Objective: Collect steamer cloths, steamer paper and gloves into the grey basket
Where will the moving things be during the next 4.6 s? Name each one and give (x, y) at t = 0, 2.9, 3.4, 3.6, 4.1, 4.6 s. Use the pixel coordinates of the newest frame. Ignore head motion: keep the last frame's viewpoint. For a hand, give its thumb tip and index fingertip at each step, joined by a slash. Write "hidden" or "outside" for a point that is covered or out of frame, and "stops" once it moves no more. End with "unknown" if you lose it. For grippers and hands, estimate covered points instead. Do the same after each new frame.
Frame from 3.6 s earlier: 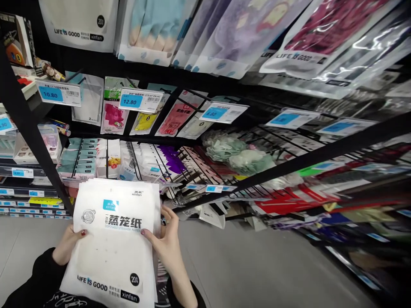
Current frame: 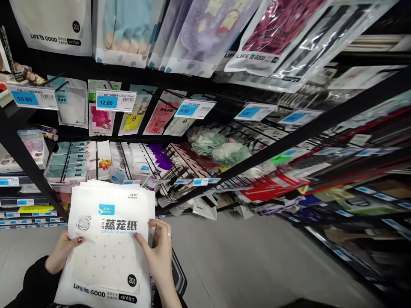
stack of white steamer paper packs: (109, 245) (118, 244) (115, 243) (114, 240) (100, 245) (105, 248)
white steamer paper pack: hidden hidden hidden (113, 240) (102, 243) (106, 248)
left hand: (84, 237)/(86, 234) (89, 232)/(80, 208) (88, 228)/(91, 212) (89, 222)/(93, 205) (79, 232)/(88, 222) (79, 239)/(89, 224)

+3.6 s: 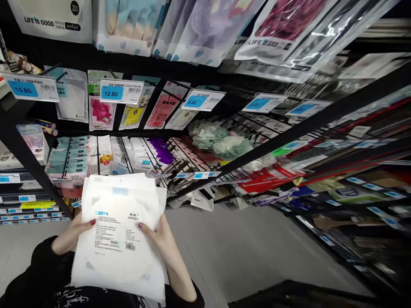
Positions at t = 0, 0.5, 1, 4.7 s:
stack of white steamer paper packs: (119, 235) (105, 240) (110, 243) hidden
white steamer paper pack: (118, 235) (106, 238) (111, 242) (154, 249)
left hand: (94, 219)/(97, 201) (83, 228)/(92, 218) (84, 235)/(93, 220) unknown
right hand: (141, 224)/(149, 204) (127, 230)/(131, 216) (139, 231)/(136, 232) (162, 253)/(172, 261)

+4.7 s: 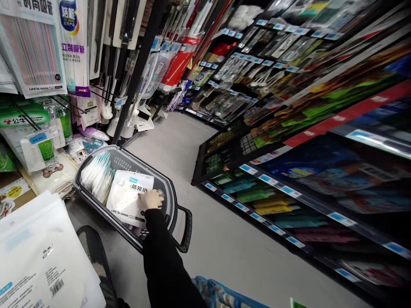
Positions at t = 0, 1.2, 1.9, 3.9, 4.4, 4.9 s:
stack of white steamer paper packs: hidden (31, 286) (16, 302) outside (15, 300) (18, 299)
white steamer paper pack: (130, 196) (97, 175) hidden hidden hidden hidden
white steamer paper pack: hidden (31, 288) (17, 303) hidden hidden hidden
white steamer paper pack: hidden hidden hidden outside (15, 301) (21, 298)
right hand: (140, 192)/(154, 191) (98, 188)/(98, 191) (41, 253)/(43, 240) unknown

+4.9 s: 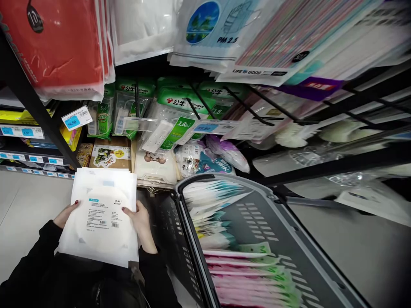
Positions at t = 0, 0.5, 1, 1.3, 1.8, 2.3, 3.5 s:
white steamer paper pack: (103, 216) (122, 213) (304, 265) (270, 236) (214, 194) hidden hidden
left hand: (82, 201)/(88, 200) (83, 202)/(88, 199) (86, 201)/(88, 199) (88, 202)/(89, 202) (89, 205)/(90, 200) (86, 201)/(90, 201) (80, 197)/(92, 201)
right hand: (124, 207)/(129, 205) (149, 206)/(148, 212) outside (332, 256)/(336, 256) (223, 188)/(227, 191) unknown

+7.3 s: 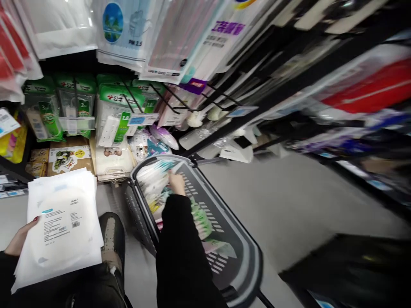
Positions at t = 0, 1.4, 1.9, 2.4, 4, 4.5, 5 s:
white steamer paper pack: (61, 226) (119, 202) (190, 201) (159, 175) hidden hidden hidden
white steamer paper pack: hidden (59, 230) (62, 231) (62, 232) (188, 207) (174, 184) (162, 176)
right hand: (171, 168)/(172, 174) (148, 200)/(146, 206) (211, 201)/(211, 203) (167, 169)/(167, 175) (232, 203)/(232, 200) (195, 182)/(198, 180) (167, 169)/(168, 170)

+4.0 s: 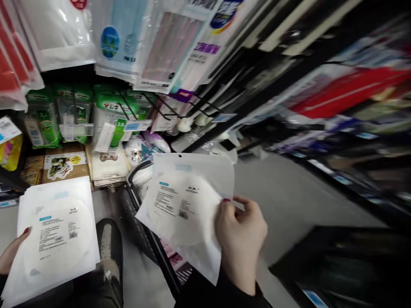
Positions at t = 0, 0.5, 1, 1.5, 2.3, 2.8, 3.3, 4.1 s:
stack of white steamer paper packs: (55, 237) (58, 234) (62, 232) (59, 233) (53, 237) (56, 238) (57, 238) (59, 234)
white steamer paper pack: (183, 207) (169, 187) (158, 179) (151, 186) hidden hidden hidden hidden
white steamer paper pack: (55, 237) (58, 235) (62, 233) (61, 234) (149, 189) (180, 196) (171, 192) (154, 186)
right hand: (222, 202)/(221, 198) (187, 184)/(190, 182) (162, 172)/(162, 173) (89, 216)/(95, 212) (163, 203)/(171, 205) (199, 196)/(207, 194) unknown

